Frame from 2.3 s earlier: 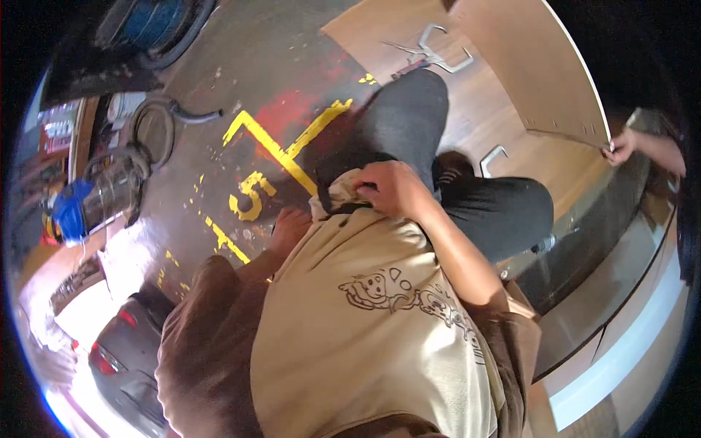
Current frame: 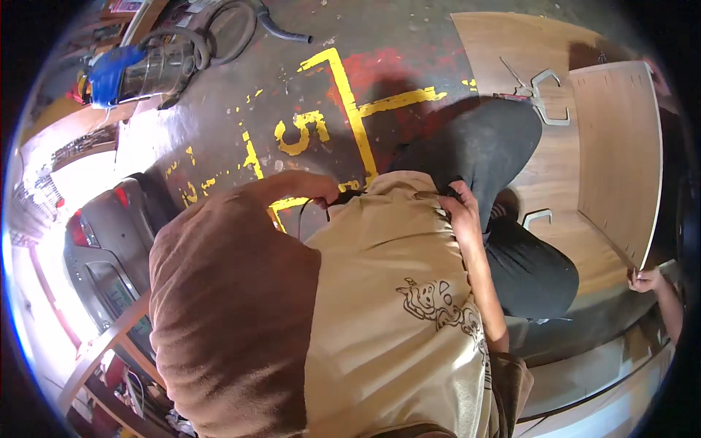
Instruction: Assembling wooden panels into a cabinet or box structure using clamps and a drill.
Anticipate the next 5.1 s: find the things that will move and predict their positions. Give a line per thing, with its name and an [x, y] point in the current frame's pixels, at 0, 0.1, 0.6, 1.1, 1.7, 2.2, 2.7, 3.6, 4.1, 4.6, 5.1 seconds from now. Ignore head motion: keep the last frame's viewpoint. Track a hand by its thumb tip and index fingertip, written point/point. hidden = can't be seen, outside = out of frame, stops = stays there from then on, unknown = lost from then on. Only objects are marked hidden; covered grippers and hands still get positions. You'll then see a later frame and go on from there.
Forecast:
left hand: [330, 202]/[323, 204] [332, 198]/[327, 202] [322, 200]/[322, 201] [309, 213]/[305, 206] [328, 208]/[334, 198] [337, 204]/[339, 203] [337, 200]/[340, 200] [327, 201]/[331, 193] [335, 201]/[339, 199] [372, 187]/[369, 183] [369, 182]/[367, 186]
right hand: [441, 197]/[442, 191] [439, 196]/[444, 190] [430, 200]/[438, 193] [428, 200]/[437, 193] [419, 198]/[429, 193] [417, 199]/[428, 194] [412, 199]/[423, 193] [403, 205]/[413, 197] [404, 205]/[412, 195] [438, 191]/[432, 185] [435, 187]/[430, 178]

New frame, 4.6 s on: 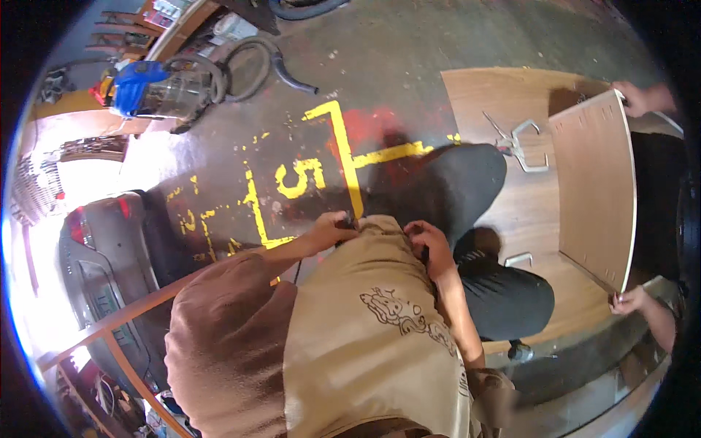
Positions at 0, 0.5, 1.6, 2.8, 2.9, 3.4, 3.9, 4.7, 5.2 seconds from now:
locking C-clamp with red and black handle: [516, 260] [516, 260] [516, 260] [491, 275] [487, 271] [512, 271] [527, 266] [532, 254] [531, 265]
left hand: [358, 230]/[356, 227] [355, 225]/[353, 229] [404, 226]/[410, 216] [525, 228]/[502, 224] [539, 238]/[525, 228] [531, 268]/[524, 270] [546, 259]/[539, 260] [539, 262]/[537, 263] [541, 274]/[540, 281]
right hand: [415, 234]/[411, 229] [412, 231]/[409, 223] [401, 244]/[419, 206] [490, 291]/[501, 297] [484, 289]/[496, 299] [510, 288]/[525, 294] [524, 284]/[541, 288] [527, 269]/[540, 276] [525, 275]/[539, 286]

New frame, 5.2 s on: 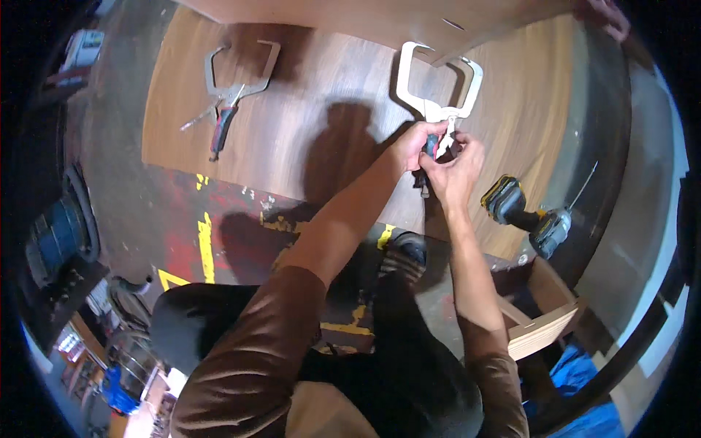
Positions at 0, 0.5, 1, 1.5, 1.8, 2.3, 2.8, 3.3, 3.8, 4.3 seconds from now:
locking C-clamp with red and black handle: [437, 114] [455, 106] [453, 111] [456, 114] [460, 118] [462, 126] [463, 127] [463, 127] [463, 126] [457, 125]
left hand: [448, 119]/[458, 127] [453, 114]/[464, 121] [404, 88]/[403, 81] [426, 62]/[400, 50] [430, 63]/[415, 51] [432, 65]/[421, 52] stops
right hand: [428, 154]/[463, 137] [461, 161]/[426, 158] [466, 164]/[424, 154] [468, 164]/[423, 159] [466, 166]/[425, 161] [468, 172]/[428, 164] [466, 172]/[432, 153] [466, 174]/[430, 167] [466, 175]/[430, 164] [463, 174]/[425, 167]

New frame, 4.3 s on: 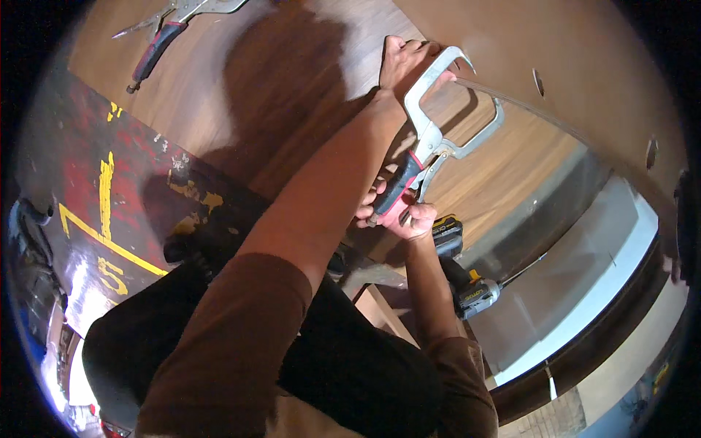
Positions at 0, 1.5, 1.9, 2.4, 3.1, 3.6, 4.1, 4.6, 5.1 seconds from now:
locking C-clamp with red and black handle: [430, 142] [413, 121] [406, 113] [412, 120] [416, 124] [419, 121] [418, 124] [419, 120] [411, 119]
left hand: [455, 72]/[447, 59] [538, 145]/[547, 114] unknown
right hand: [418, 211]/[378, 182] [404, 169]/[364, 153] [396, 162]/[360, 147] [401, 170]/[362, 153] [404, 176]/[366, 159] [404, 173]/[367, 156] [401, 178]/[366, 153] [406, 175]/[366, 150] [395, 169]/[362, 148]

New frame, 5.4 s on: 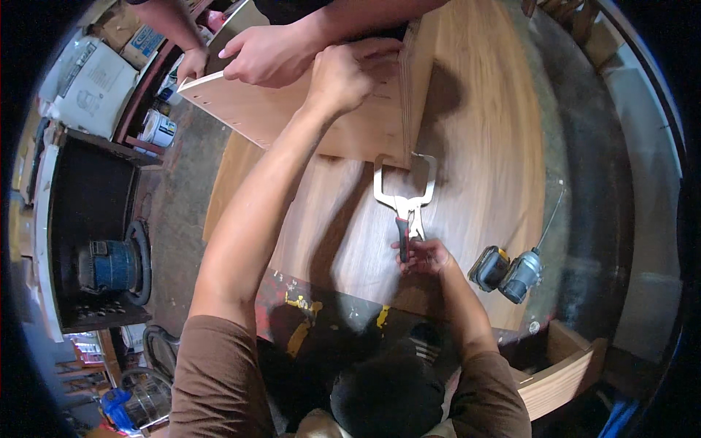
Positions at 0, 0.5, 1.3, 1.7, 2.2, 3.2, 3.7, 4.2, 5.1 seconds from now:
locking C-clamp with red and black handle: [405, 207] [405, 207] [405, 206] [404, 207] [407, 204] [410, 205] [419, 211] [416, 213] [406, 206]
left hand: [390, 64]/[389, 49] [400, 66]/[399, 51] [418, 75]/[413, 62] [424, 72]/[419, 58] [352, 162]/[342, 150] [395, 278]/[393, 277] [392, 170]/[400, 168] [384, 167]/[400, 163] [368, 238]/[375, 233]
right hand: [417, 238]/[395, 243] [418, 238]/[397, 240] [417, 238]/[396, 243] [418, 236]/[397, 239] [423, 233]/[397, 241] [422, 233]/[397, 240] [420, 240]/[399, 248] [417, 244]/[405, 255] [418, 235]/[393, 243]

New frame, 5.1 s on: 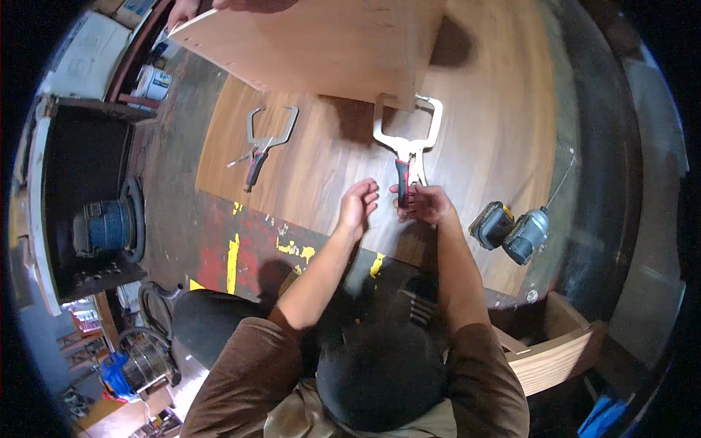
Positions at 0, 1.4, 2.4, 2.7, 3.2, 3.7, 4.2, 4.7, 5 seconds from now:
left hand: [364, 180]/[372, 176] [399, 238]/[386, 207] [402, 174]/[420, 187] [403, 172]/[422, 182] [396, 162]/[433, 180] stops
right hand: [418, 180]/[391, 188] [427, 180]/[399, 185] [435, 168]/[404, 190] [439, 165]/[414, 185] [449, 169]/[444, 165] [473, 116]/[483, 108] outside outside outside

